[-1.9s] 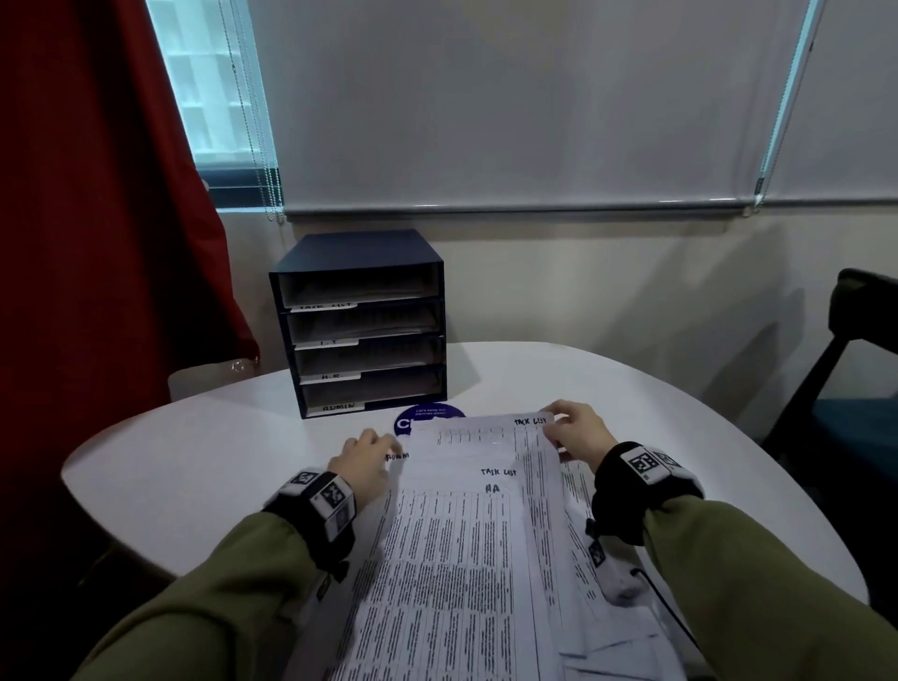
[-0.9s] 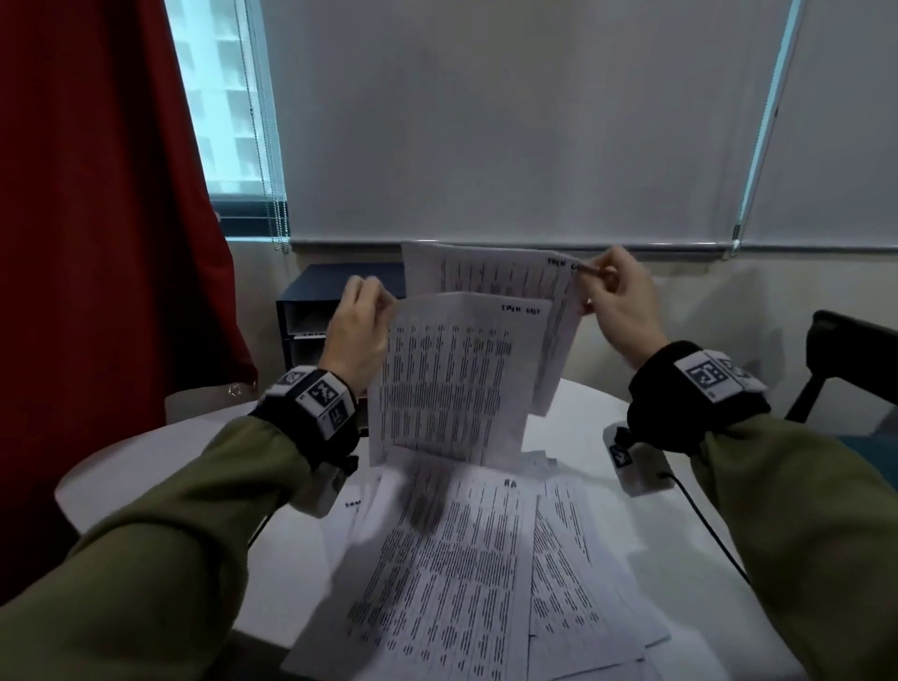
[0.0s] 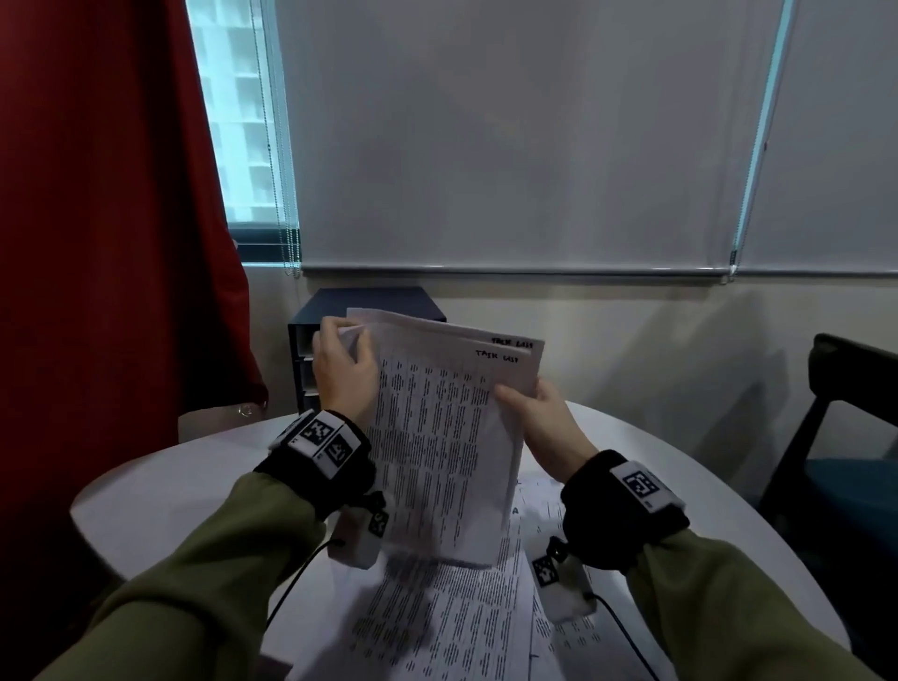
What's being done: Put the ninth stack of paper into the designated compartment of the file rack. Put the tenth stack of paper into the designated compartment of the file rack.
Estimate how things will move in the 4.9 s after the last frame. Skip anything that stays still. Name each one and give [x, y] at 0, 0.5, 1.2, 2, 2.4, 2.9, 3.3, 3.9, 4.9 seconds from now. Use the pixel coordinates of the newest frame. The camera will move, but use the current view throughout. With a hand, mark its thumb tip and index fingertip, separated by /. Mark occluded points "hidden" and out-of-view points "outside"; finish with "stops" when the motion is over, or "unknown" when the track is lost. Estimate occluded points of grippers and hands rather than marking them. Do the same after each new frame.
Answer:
paper stack marked Task List: [439, 438] [432, 442] [381, 399] [371, 338] [369, 335] hidden hidden hidden hidden
paper stack marked H.R.: [442, 618] [442, 618] [442, 618] [442, 618] [442, 618] [442, 618] [438, 557] [444, 548] [440, 590]
left hand: [361, 330]/[357, 329] [377, 456]/[361, 428] [318, 426]/[327, 428] [333, 349]/[335, 347] [361, 422]/[367, 419] [378, 519]/[368, 501] [375, 537]/[373, 517] [376, 509]/[372, 518] [341, 574]/[340, 560]
right hand: [495, 389]/[484, 377] [482, 473]/[493, 451] [452, 433]/[451, 420] [426, 350]/[420, 352] [440, 409]/[434, 410] [526, 516]/[520, 505] [537, 556]/[535, 535] [512, 505]/[508, 494] [543, 499]/[550, 495]

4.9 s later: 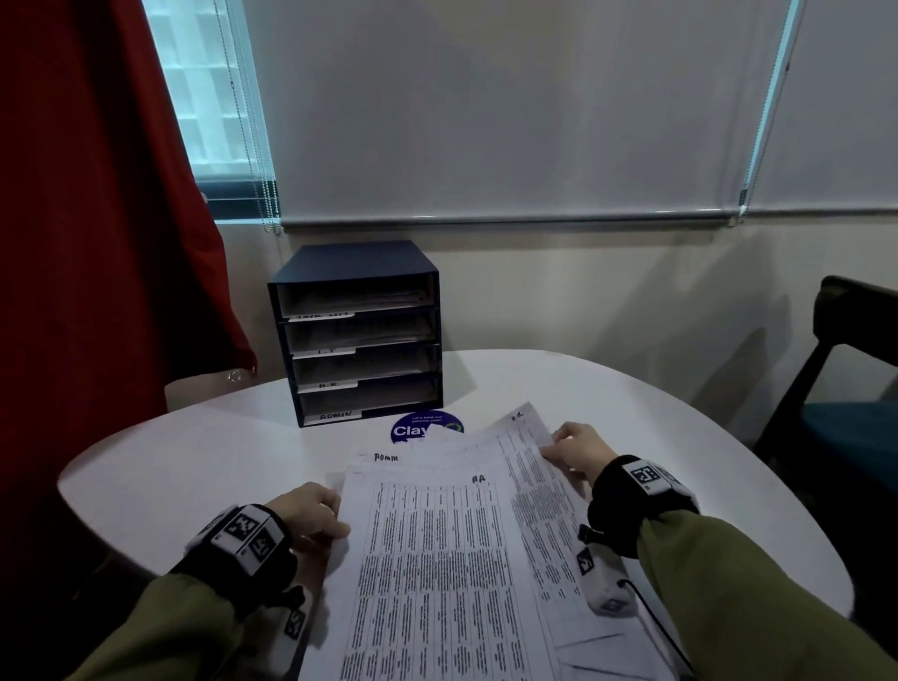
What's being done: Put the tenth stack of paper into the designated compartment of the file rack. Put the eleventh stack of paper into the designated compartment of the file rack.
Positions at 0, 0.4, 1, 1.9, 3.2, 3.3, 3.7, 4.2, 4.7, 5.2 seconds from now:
paper stack marked H.R.: [442, 569] [467, 550] [478, 540] [486, 424] [395, 436] [382, 427] [371, 394] [366, 364] hidden hidden
paper stack marked Admin: [400, 459] [400, 459] [400, 459] [400, 459] [400, 459] [400, 459] [400, 459] [400, 459] [400, 459] [451, 556]
left hand: [342, 537]/[339, 524] [390, 517]/[387, 471] [366, 459]/[357, 462] [351, 314]/[354, 325] unknown
right hand: [545, 455]/[552, 451] [581, 419]/[574, 419] [592, 414]/[598, 426] [562, 323]/[566, 330] [469, 452]/[463, 445] [449, 442]/[449, 431] [415, 407]/[422, 409] [426, 377]/[420, 375] [566, 431]/[553, 433] [590, 486]/[627, 458]

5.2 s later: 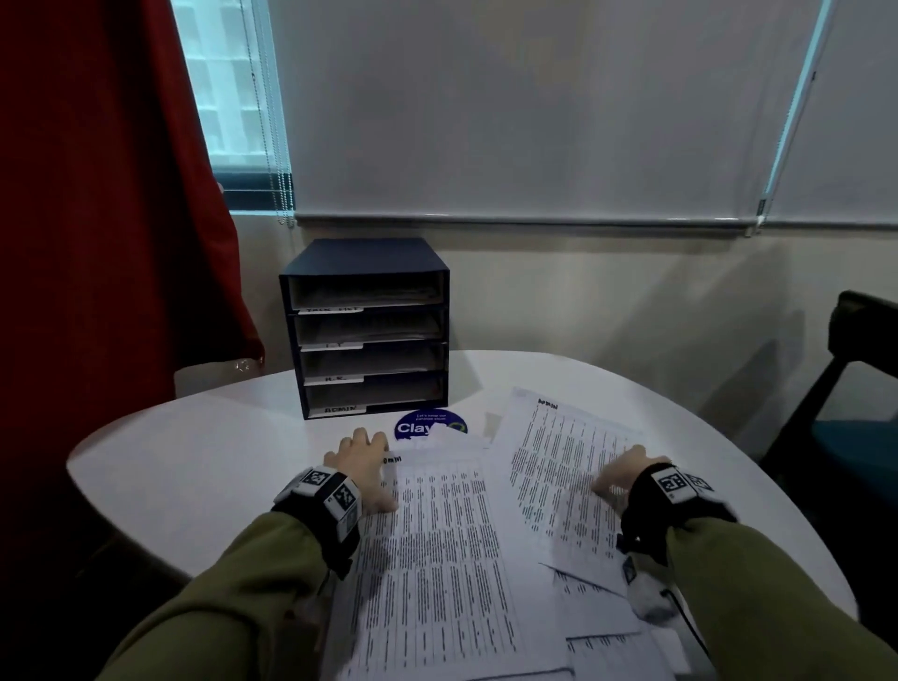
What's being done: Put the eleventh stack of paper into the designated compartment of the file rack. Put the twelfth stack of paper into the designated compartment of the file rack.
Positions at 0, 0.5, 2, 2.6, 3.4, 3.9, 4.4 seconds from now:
paper stack marked Admin: [449, 555] [468, 533] [451, 374] [415, 442] [382, 413] [378, 390] hidden
left hand: [396, 504]/[386, 451] [372, 456]/[361, 457] [359, 332]/[337, 299] [345, 454]/[353, 453] [315, 430]/[321, 421] [342, 392]/[346, 384] [392, 474]/[391, 453]
right hand: [592, 492]/[630, 466] [634, 442]/[631, 448] [504, 357]/[497, 345] [498, 459]/[490, 456] [425, 414]/[428, 419] [440, 394]/[434, 382] [538, 479]/[537, 480]

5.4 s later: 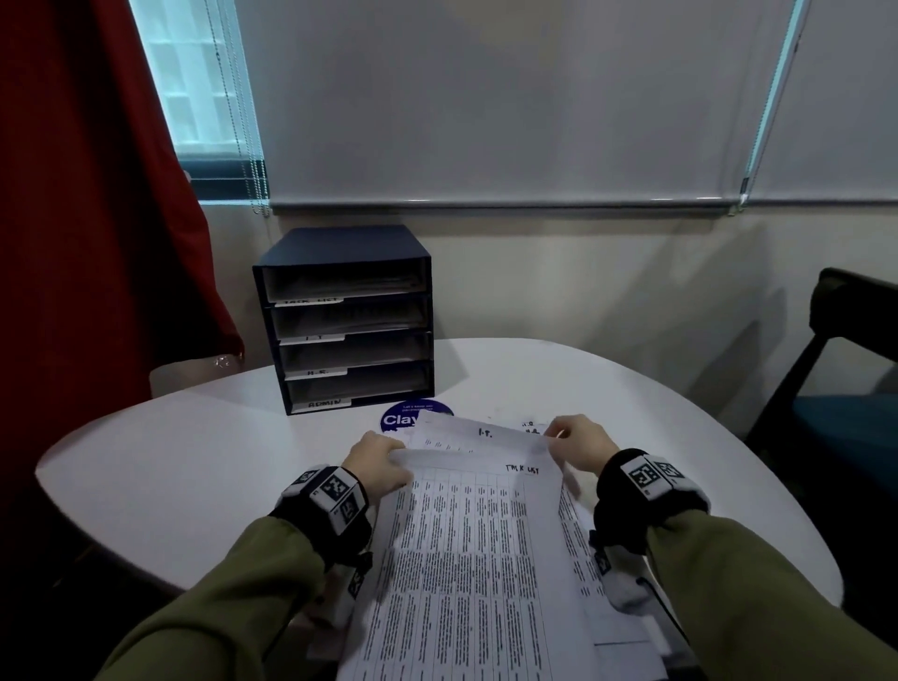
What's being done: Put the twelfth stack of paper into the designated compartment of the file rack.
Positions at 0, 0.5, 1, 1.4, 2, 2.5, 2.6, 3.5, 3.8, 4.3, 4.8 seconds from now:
paper stack marked Task List: [460, 573] [444, 577] [444, 594] [440, 595] [428, 592] [417, 615] [415, 617] [497, 385] [538, 360] [484, 428] [453, 381]
paper stack marked I.T.: [470, 438] [447, 447] [438, 469] [437, 466] [444, 449] [428, 487] [426, 487] [415, 518] stops
paper stack marked H.R.: hidden hidden [530, 479] [547, 509] [549, 528] [553, 585] stops
left hand: [403, 475]/[401, 478] [393, 489]/[392, 483] [383, 499]/[375, 440] [381, 498]/[390, 477] [379, 476]/[383, 477] [354, 523]/[366, 513] [353, 520]/[362, 509] [364, 437]/[361, 454] [354, 416]/[362, 417] [320, 301]/[324, 303] [352, 315]/[346, 289]
right hand: [555, 445]/[544, 443] [528, 457]/[518, 460] [558, 448]/[556, 440] [557, 420]/[562, 430] [575, 453]/[560, 451] [548, 467]/[541, 481] [537, 468]/[532, 461] [578, 339]/[575, 347] [644, 281]/[643, 280] [592, 282]/[596, 286] [535, 286]/[548, 279]

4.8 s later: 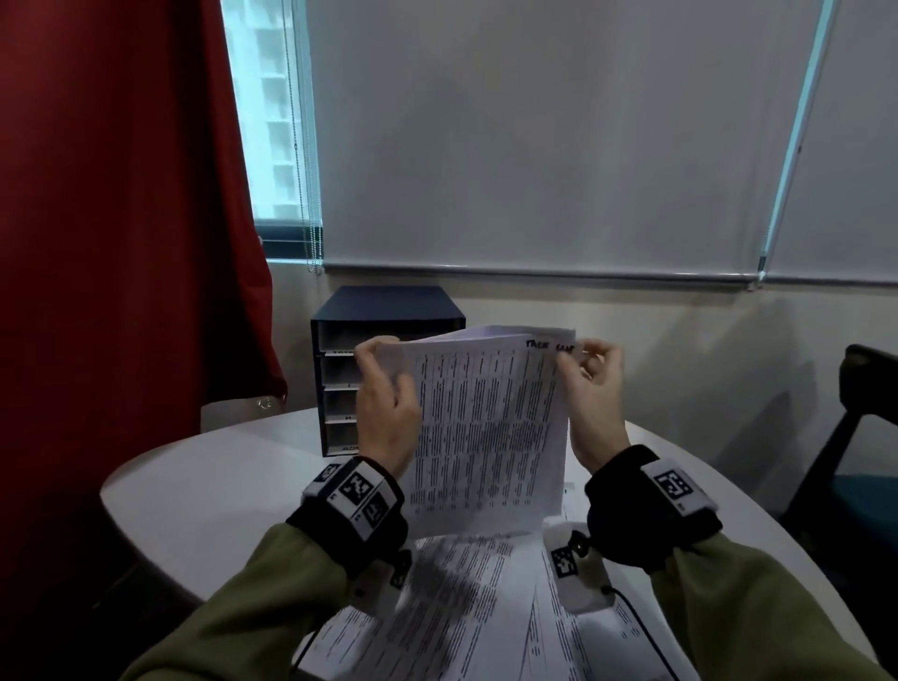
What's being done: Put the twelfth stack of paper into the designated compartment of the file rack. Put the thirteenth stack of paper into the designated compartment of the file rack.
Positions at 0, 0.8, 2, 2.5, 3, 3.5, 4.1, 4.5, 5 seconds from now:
paper stack marked Task List: [484, 433] [420, 415] [389, 333] hidden hidden hidden hidden hidden hidden
paper stack marked I.T.: [435, 611] [435, 611] [435, 611] [435, 611] [471, 616] [481, 608] [468, 617] stops
paper stack marked H.R.: [574, 647] [574, 647] [574, 647] [574, 647] [574, 647] [473, 500] [489, 516] [445, 546] [445, 546]
left hand: [402, 368]/[399, 346] [347, 428]/[355, 424] [370, 370]/[379, 366] [392, 538]/[386, 518] [417, 550]/[404, 540] [411, 544]/[413, 542] [411, 535]/[404, 529] [397, 554]/[394, 533] [406, 548]/[408, 536]
right hand: [561, 351]/[573, 346] [490, 442]/[476, 429] [445, 381]/[440, 381] [546, 529]/[546, 528] [562, 546]/[540, 532] [538, 506]/[529, 497] [544, 529]/[553, 524] [551, 521]/[548, 511] [569, 496]/[564, 495]

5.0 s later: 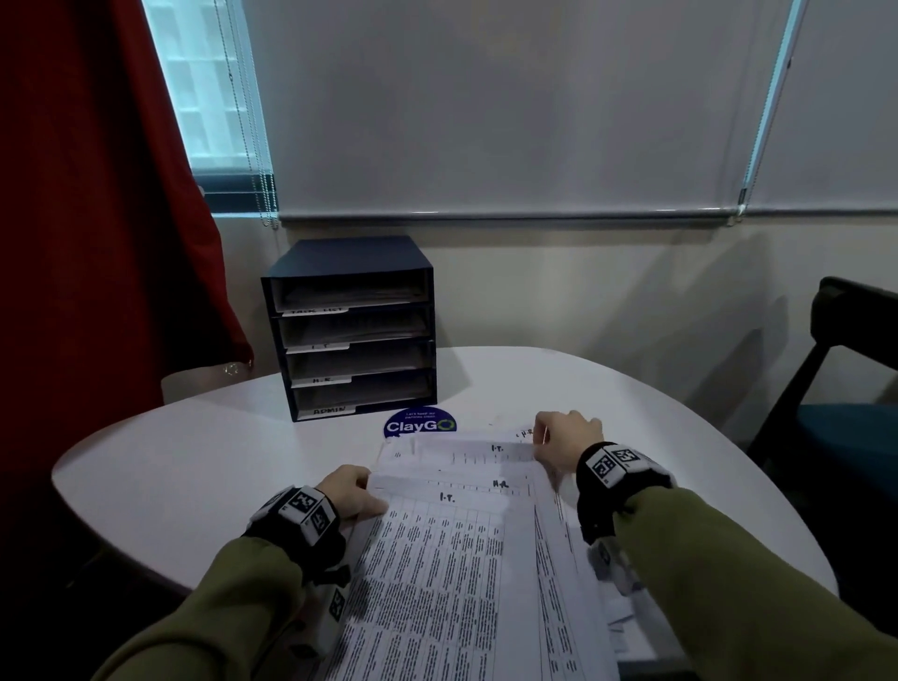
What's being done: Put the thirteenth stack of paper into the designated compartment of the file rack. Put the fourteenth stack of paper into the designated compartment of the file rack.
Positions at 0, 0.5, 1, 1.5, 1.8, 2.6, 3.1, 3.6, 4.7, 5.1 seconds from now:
paper stack marked I.T.: [428, 590] [427, 566] [480, 404] [455, 425] [445, 383] [392, 415] [373, 369] [370, 334] hidden hidden
paper stack marked H.R.: [474, 484] [474, 484] [474, 484] [474, 484] [474, 484] [474, 484] [474, 484] [474, 484] [451, 543] [483, 568]
left hand: [381, 507]/[382, 495] [359, 481]/[345, 478] [300, 360]/[300, 366] [341, 293]/[356, 317] [359, 309]/[348, 290] [310, 433]/[321, 427] [297, 396]/[311, 398] [316, 334]/[322, 328] [375, 493]/[370, 470] [392, 486]/[391, 482]
right hand: [546, 445]/[540, 444] [567, 463]/[566, 453] [668, 256]/[664, 252] [527, 308]/[538, 315] [510, 299]/[526, 282] [460, 439]/[449, 426] [412, 363]/[417, 363] [411, 333]/[406, 329] [515, 491]/[523, 483] [556, 517]/[561, 519]

